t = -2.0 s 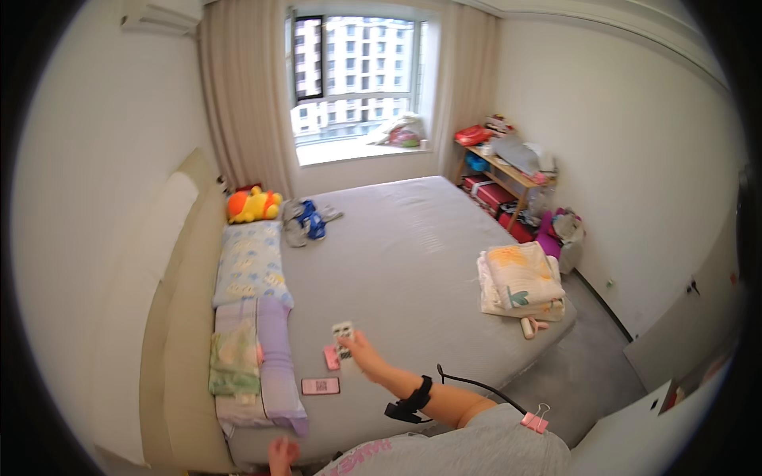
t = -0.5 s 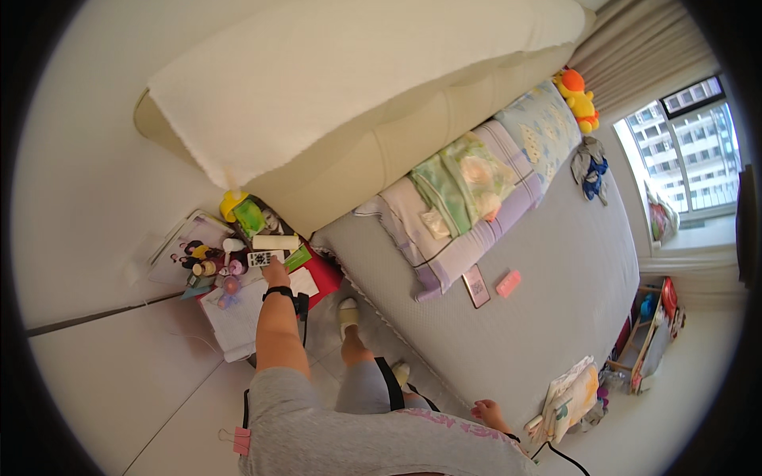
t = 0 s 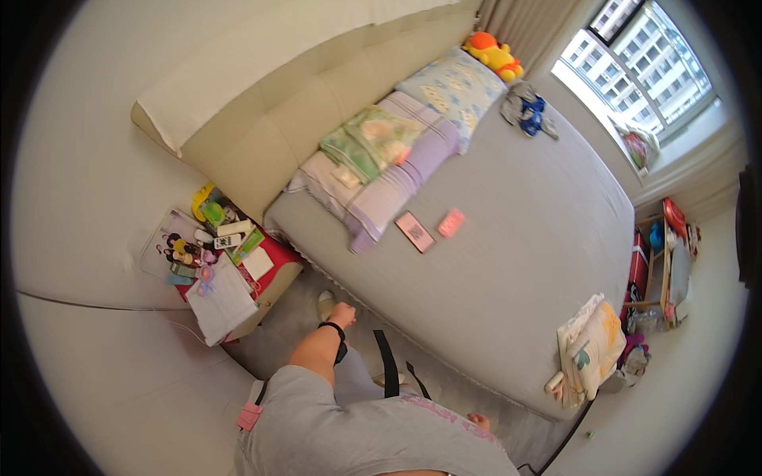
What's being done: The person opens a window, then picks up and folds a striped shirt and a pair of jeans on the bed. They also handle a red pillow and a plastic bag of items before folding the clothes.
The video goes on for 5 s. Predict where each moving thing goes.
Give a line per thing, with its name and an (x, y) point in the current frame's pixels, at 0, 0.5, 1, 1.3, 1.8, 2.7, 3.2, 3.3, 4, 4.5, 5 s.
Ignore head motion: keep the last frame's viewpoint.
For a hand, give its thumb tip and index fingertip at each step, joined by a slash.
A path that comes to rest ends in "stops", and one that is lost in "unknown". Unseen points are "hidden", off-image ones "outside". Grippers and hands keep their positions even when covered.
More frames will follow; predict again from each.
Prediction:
left hand: (352, 308)/(351, 310) (457, 353)/(454, 353) (574, 382)/(576, 376) (597, 381)/(600, 370) (590, 381)/(586, 377) (620, 322)/(618, 324) (623, 305)/(621, 306) (620, 302)/(618, 305) (626, 206)/(626, 206) (622, 212)/(621, 212) (606, 150)/(605, 153)
right hand: (473, 416)/(469, 416) outside/(453, 475) outside outside outside (622, 373)/(621, 374) (655, 289)/(652, 290) (656, 279)/(654, 280) (660, 230)/(659, 231) (655, 181)/(653, 181) (641, 160)/(640, 162)

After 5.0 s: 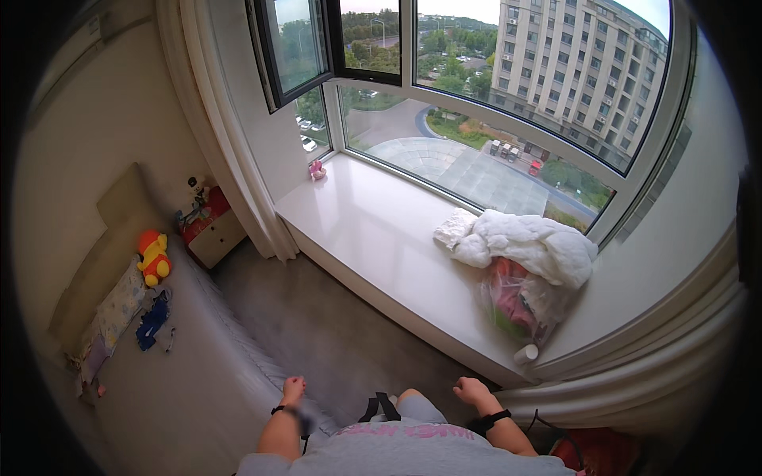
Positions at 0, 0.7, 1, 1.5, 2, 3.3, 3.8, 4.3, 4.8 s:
left hand: (302, 379)/(303, 383) (267, 166)/(258, 170) (259, 102)/(246, 106) (249, 72)/(252, 76) (269, 71)/(268, 73) outside outside outside (403, 25)/(398, 25)
right hand: (455, 390)/(460, 389) (418, 262)/(422, 261) (430, 257)/(434, 256) (417, 263)/(422, 269) (418, 233)/(425, 236) (409, 261)/(416, 268) (413, 256)/(419, 264) (420, 245)/(427, 253) (418, 257)/(423, 265)

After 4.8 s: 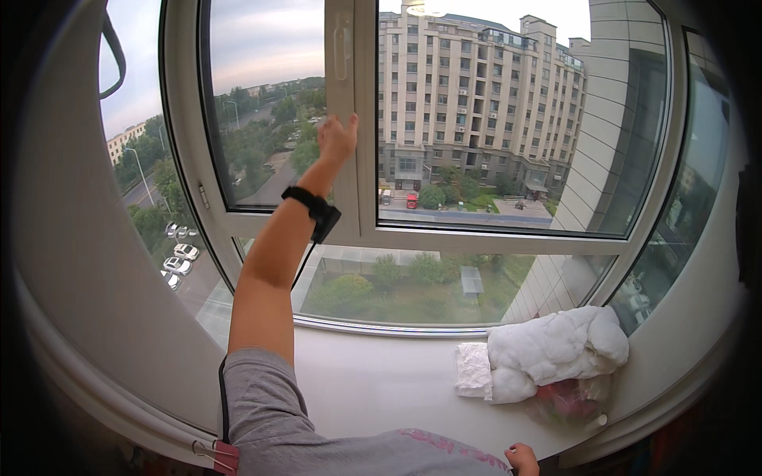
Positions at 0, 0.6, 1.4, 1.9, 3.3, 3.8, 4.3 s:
white sheer curtain: (83, 387) (83, 387) outside (630, 454) hidden hidden hidden
right hand: (509, 451)/(512, 450) (478, 438)/(482, 429) outside unknown

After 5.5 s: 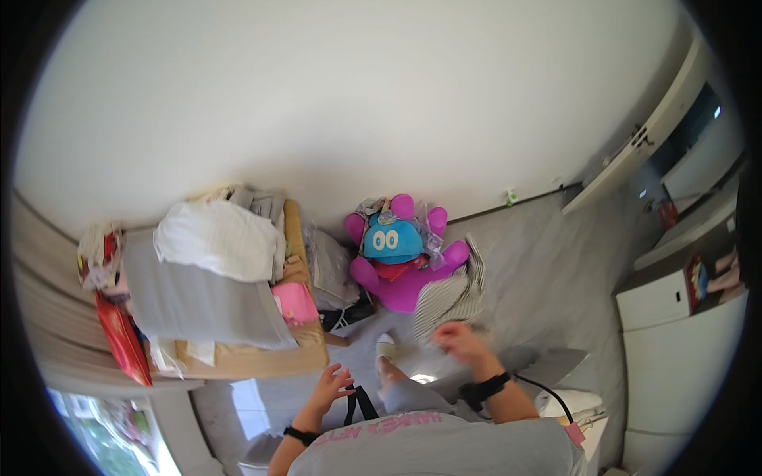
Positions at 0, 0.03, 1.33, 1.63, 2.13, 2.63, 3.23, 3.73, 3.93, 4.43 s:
striped pants: (450, 297) (446, 314) (283, 465) (284, 455) outside (323, 472) (310, 460) (354, 448) (384, 439) (345, 429)
left hand: (340, 375)/(339, 371) (348, 372)/(351, 371) outside (345, 465)/(300, 458) (263, 474)/(263, 464) outside outside outside outside (331, 462)/(338, 463)
right hand: (443, 330)/(442, 330) (431, 349)/(430, 350) (286, 435)/(276, 434) (247, 445)/(238, 456) outside/(278, 472) (288, 452)/(267, 442) (308, 382)/(291, 384) (411, 377)/(395, 387) (471, 401)/(456, 404) (362, 398)/(348, 389)

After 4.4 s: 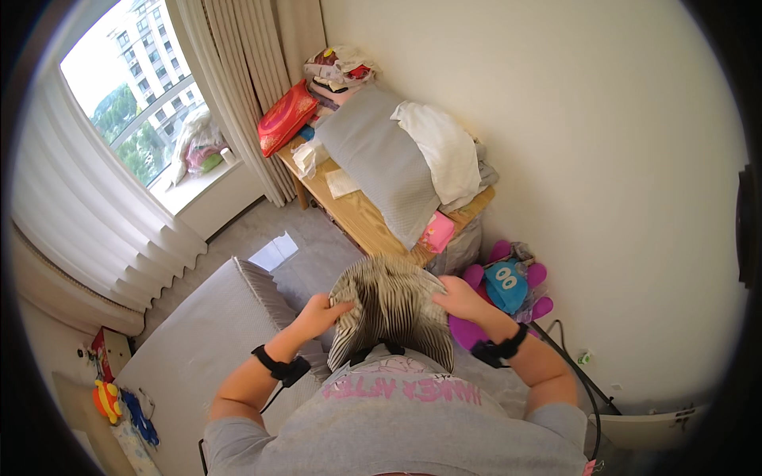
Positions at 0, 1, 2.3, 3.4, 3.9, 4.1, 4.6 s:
striped pants: (388, 307) (344, 216) (202, 328) (353, 353) (239, 352) (187, 345) (253, 385)
left hand: (352, 308)/(347, 317) (256, 199)/(257, 180) (71, 296)/(79, 254) (300, 393)/(301, 386) (168, 354)/(173, 354) (134, 366)/(136, 363) (276, 440)/(278, 440)
right hand: (430, 301)/(428, 290) (420, 216)/(412, 205) (437, 351)/(441, 336) (401, 295)/(381, 311) (244, 282)/(244, 287) (201, 286)/(203, 291) (298, 374)/(302, 374)

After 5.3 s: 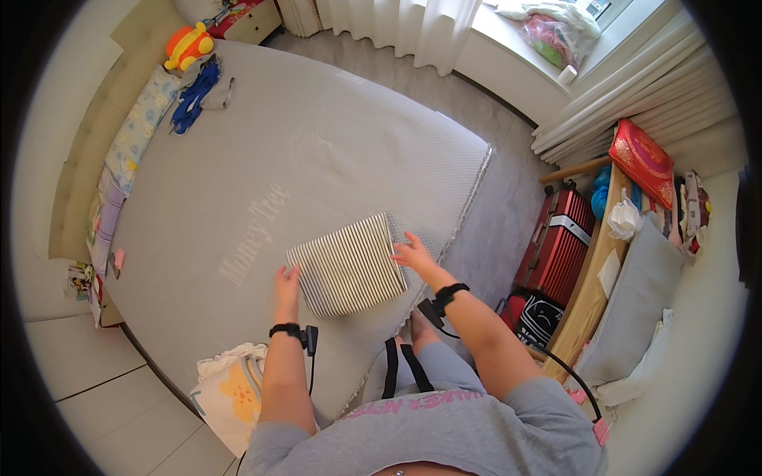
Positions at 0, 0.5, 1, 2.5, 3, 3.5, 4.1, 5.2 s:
striped pants: (346, 265) (345, 262) (381, 301) (524, 429) (524, 429) (524, 429) (524, 429) hidden
left hand: (301, 271)/(293, 269) (316, 283)/(305, 295) (352, 312)/(344, 301) (407, 353)/(403, 357) (424, 314)/(421, 314) (515, 240)/(509, 242) (641, 206)/(633, 206) (712, 206)/(707, 208)
right hand: (396, 249)/(400, 240) (391, 268)/(404, 264) (402, 328)/(404, 327) (439, 436)/(434, 438) (536, 365)/(533, 362) (605, 312)/(593, 307) (604, 299)/(597, 293) (654, 268)/(647, 267)

